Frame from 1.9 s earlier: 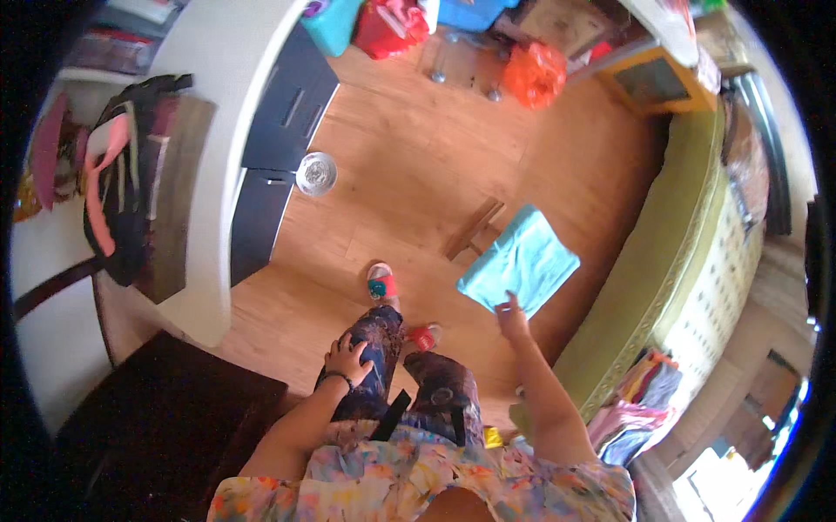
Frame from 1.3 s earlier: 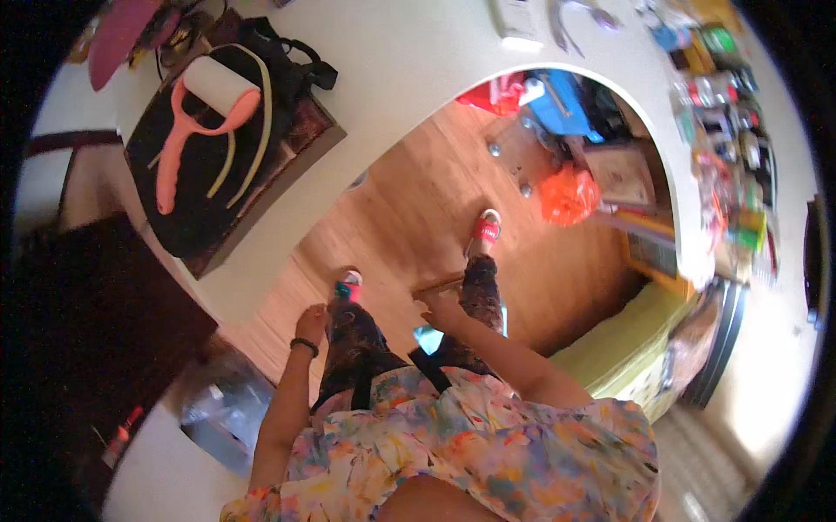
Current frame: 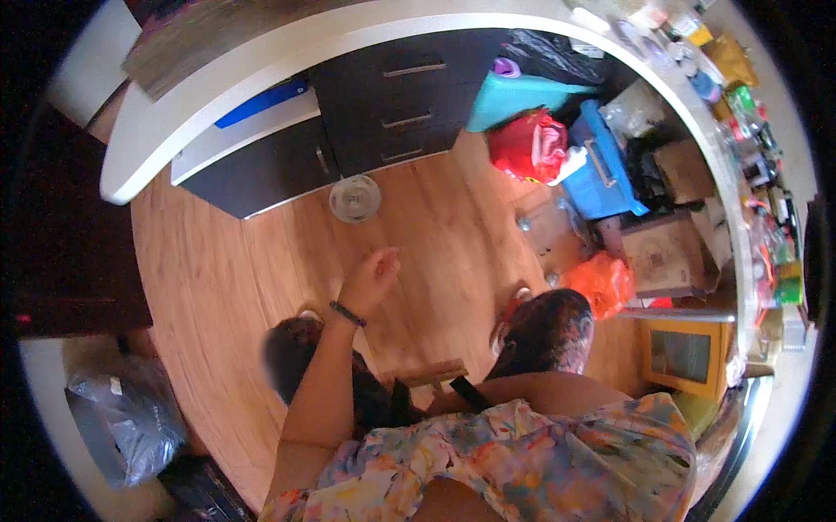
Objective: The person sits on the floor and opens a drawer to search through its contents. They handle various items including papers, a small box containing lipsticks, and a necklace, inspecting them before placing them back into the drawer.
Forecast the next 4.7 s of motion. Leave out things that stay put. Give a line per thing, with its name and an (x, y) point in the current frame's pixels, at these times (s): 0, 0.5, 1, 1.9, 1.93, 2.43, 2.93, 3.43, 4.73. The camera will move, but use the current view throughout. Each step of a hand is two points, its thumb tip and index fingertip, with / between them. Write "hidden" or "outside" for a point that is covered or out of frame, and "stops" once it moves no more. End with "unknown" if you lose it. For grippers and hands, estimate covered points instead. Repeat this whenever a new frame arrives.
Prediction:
dark drawer with papers and notebooks: (413, 69) (413, 69) (396, 72) (438, 142) (438, 146) (449, 161) (435, 166) stops
left hand: (393, 263)/(392, 253) (355, 226)/(362, 218) (341, 188)/(349, 183) (314, 179)/(321, 173) stops
right hand: (448, 394)/(441, 380) (422, 238)/(421, 206) (397, 78)/(405, 70) (454, 195)/(459, 189) (454, 198)/(460, 191) (466, 227)/(471, 213) (633, 468)/(674, 442) (645, 473)/(669, 456) (471, 77)/(453, 59)

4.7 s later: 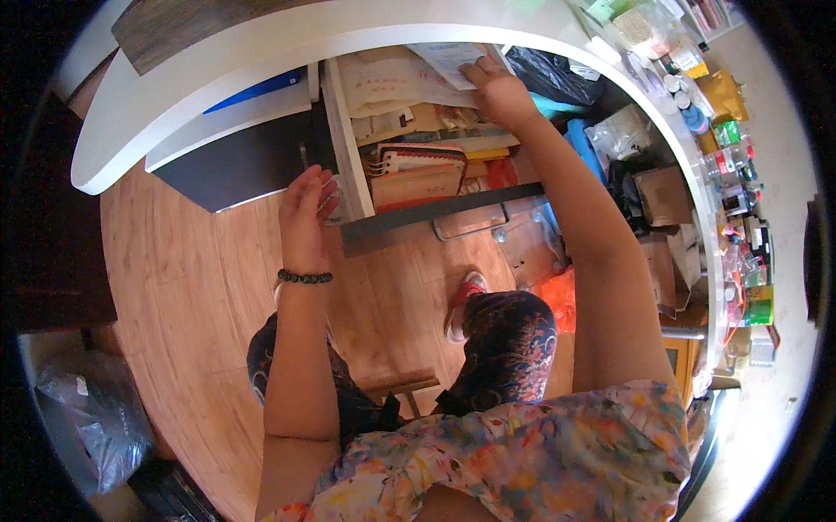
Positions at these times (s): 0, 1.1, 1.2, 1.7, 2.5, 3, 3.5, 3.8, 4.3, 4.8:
white leaflet with blue print: (451, 60) (455, 69) (458, 70) (475, 73) stops
left hand: (314, 178)/(317, 169) (328, 176)/(331, 169) (328, 176)/(330, 169) (325, 176)/(327, 168) (327, 177)/(328, 168) (326, 175)/(327, 167) (326, 175)/(326, 166) (325, 174)/(327, 166) (321, 164)/(320, 150) (321, 89)/(365, 85)
right hand: (480, 93)/(466, 72) (482, 104)/(468, 82) (461, 105)/(448, 75) (366, 87)/(373, 75) (403, 87)/(399, 71) (406, 117)/(387, 80) (402, 79)/(396, 66) (405, 72)/(398, 62) (407, 65)/(400, 55) (398, 94)/(388, 68)

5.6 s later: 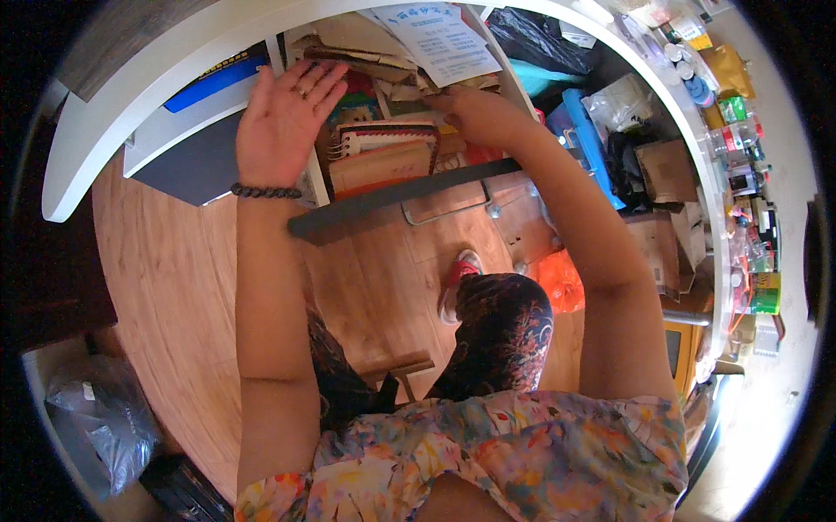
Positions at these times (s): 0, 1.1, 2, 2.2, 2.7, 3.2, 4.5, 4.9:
dark drawer with papers and notebooks: (401, 157) (401, 157) (401, 157) (401, 157) (414, 149) (392, 73) (374, 47) (374, 47)
dark drawer with lanyards and boxes: hidden hidden hidden hidden hidden (369, 136) (378, 126) (392, 148)
red-edged spiral notebook: (384, 157) (398, 171) (392, 168) (392, 167) (378, 156) hidden hidden hidden
left hand: (261, 68)/(319, 58) (364, 174)/(366, 168) (369, 181)/(367, 166) (378, 185)/(376, 161) (339, 152)/(337, 130) (292, 183)/(293, 170) (336, 183)/(330, 173) (328, 185)/(325, 177)
right hand: (457, 119)/(432, 101) (495, 118)/(485, 114) (339, 108)/(318, 70) (352, 109)/(339, 79) (427, 223)/(434, 211) (400, 101)/(401, 87) (384, 182)/(390, 157) (399, 234)/(408, 204)

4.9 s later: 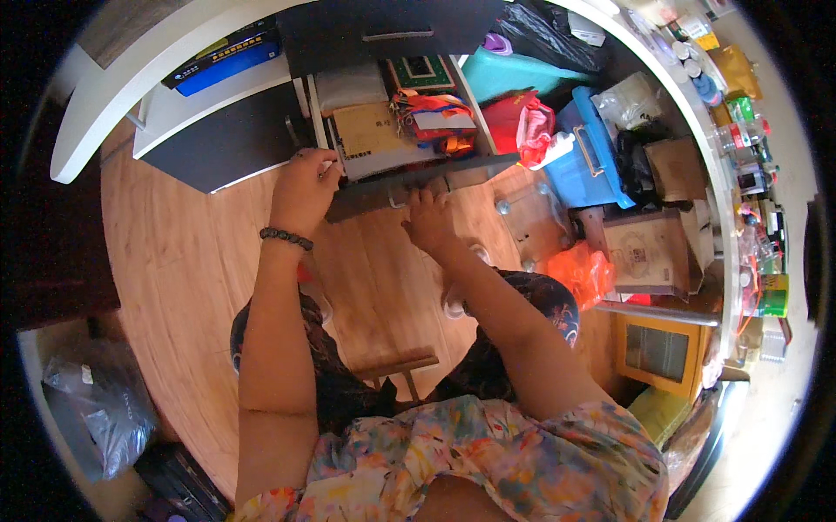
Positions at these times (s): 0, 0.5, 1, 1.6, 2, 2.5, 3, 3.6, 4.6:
dark drawer with lanyards and boxes: (402, 137) (406, 151) (389, 165) stops
badge with colorful lanyard: (438, 117) (438, 117) (438, 117) (420, 130) (421, 131) (457, 112) (473, 112) (475, 112) (438, 111)
white paper stack with brown envelope: (372, 137) (372, 137) (372, 137) (372, 137) (372, 137) (372, 137) (372, 137) (372, 137) (352, 163)
left hand: (337, 166)/(334, 158) (327, 162)/(323, 155) (322, 161)/(318, 153) (329, 159)/(325, 150) (329, 158)/(324, 149) (334, 159)/(330, 148) (334, 158)/(330, 147) stops
right hand: (407, 224)/(417, 193) (416, 244)/(422, 211) (420, 199)/(424, 174) (422, 147)/(422, 108) (436, 137)/(439, 111) (468, 114)/(476, 88) (494, 115)/(493, 94) (495, 116)/(492, 94) (411, 181)/(394, 127)

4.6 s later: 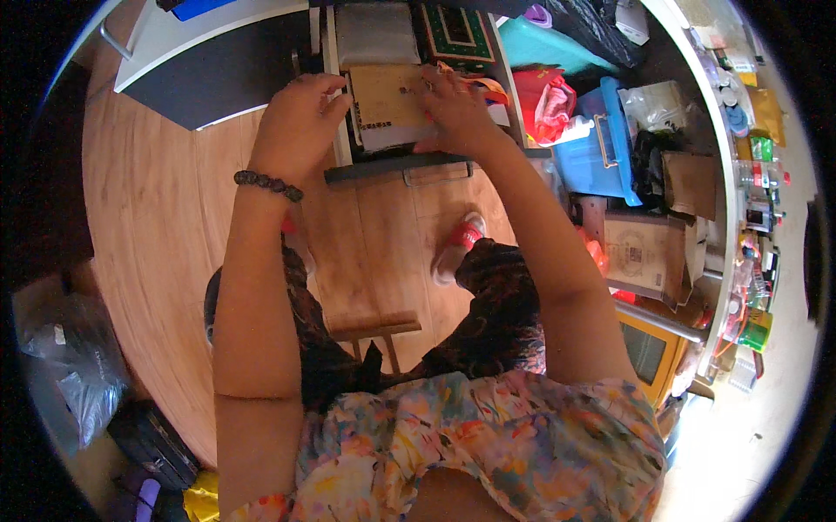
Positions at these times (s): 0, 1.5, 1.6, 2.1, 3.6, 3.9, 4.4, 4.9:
white paper stack with brown envelope: (398, 107) (394, 72) (411, 71) (425, 66) (445, 80) stops
flat brown booklet: hidden (442, 108) (442, 108) (442, 108) hidden hidden (467, 132) (465, 129)
left hand: (344, 98)/(338, 82) (368, 65)/(362, 52) (381, 50)/(382, 45) (355, 38)/(379, 42) (369, 41)/(385, 48) stops
right hand: (425, 137)/(417, 76) (419, 80)/(415, 67) (415, 80)/(410, 68) (421, 74)/(421, 54) (463, 109)/(457, 92) (466, 115)/(455, 98) (499, 139)/(482, 128) (500, 139)/(489, 123)

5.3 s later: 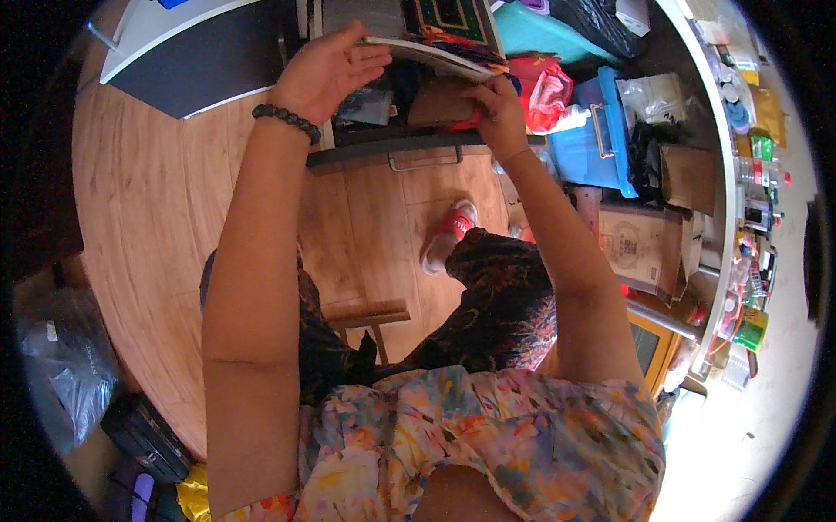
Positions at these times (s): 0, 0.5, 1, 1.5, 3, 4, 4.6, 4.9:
white paper stack with brown envelope: (430, 55) (432, 58) (435, 56) (436, 58) (428, 59) (377, 76) (366, 48) (366, 48)
flat brown booklet: (443, 103) (438, 101) (449, 102) (442, 100) (442, 126) (442, 126) hidden hidden
dark illustrated box: (375, 133) (375, 133) (375, 133) (375, 133) (384, 111) (465, 81) (433, 77) (488, 101)
left hand: (358, 25)/(375, 35) (358, 27)/(374, 38) (364, 26)/(379, 39) (360, 27)/(377, 40) (362, 27)/(376, 40) (359, 57)/(375, 72) (351, 56)/(372, 54) (400, 81)/(395, 67)
right hand: (487, 103)/(471, 92) (464, 110)/(462, 94) (483, 113)/(476, 98) (439, 120)/(439, 112) (421, 94)/(419, 86) (489, 111)/(501, 88) (450, 123)/(474, 79) (531, 101)/(445, 59)

